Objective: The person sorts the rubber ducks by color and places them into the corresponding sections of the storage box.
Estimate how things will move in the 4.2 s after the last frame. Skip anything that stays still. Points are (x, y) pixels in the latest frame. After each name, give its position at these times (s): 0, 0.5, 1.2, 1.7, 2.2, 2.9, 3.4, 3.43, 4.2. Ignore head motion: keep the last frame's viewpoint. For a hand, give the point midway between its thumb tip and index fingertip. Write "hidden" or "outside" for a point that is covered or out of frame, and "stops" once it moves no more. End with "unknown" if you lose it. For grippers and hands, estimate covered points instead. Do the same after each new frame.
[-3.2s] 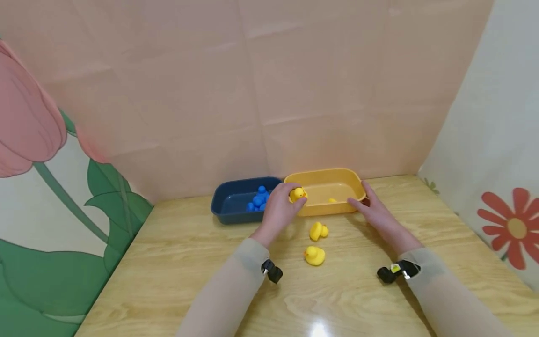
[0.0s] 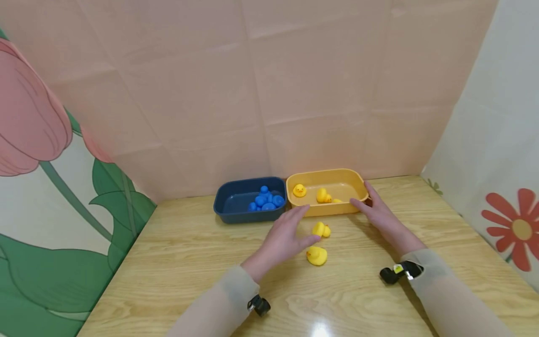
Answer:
yellow rubber duck: (317, 256) (317, 256) (317, 256) (317, 255) (317, 255) (314, 232) (312, 206) (312, 205) (310, 192)
left hand: (325, 220) (331, 241) (332, 256) (332, 256) (331, 257) (329, 233) (326, 206) (326, 205) (323, 191)

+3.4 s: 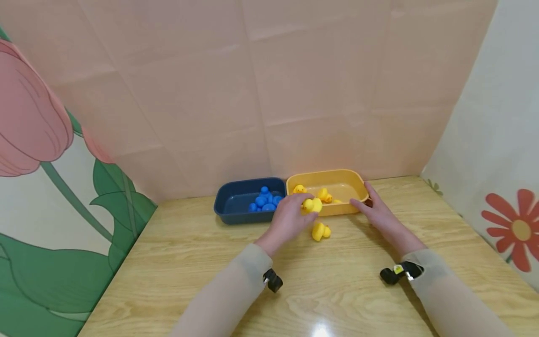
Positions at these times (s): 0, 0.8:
yellow rubber duck: (312, 205) (311, 192)
left hand: (326, 206) (323, 191)

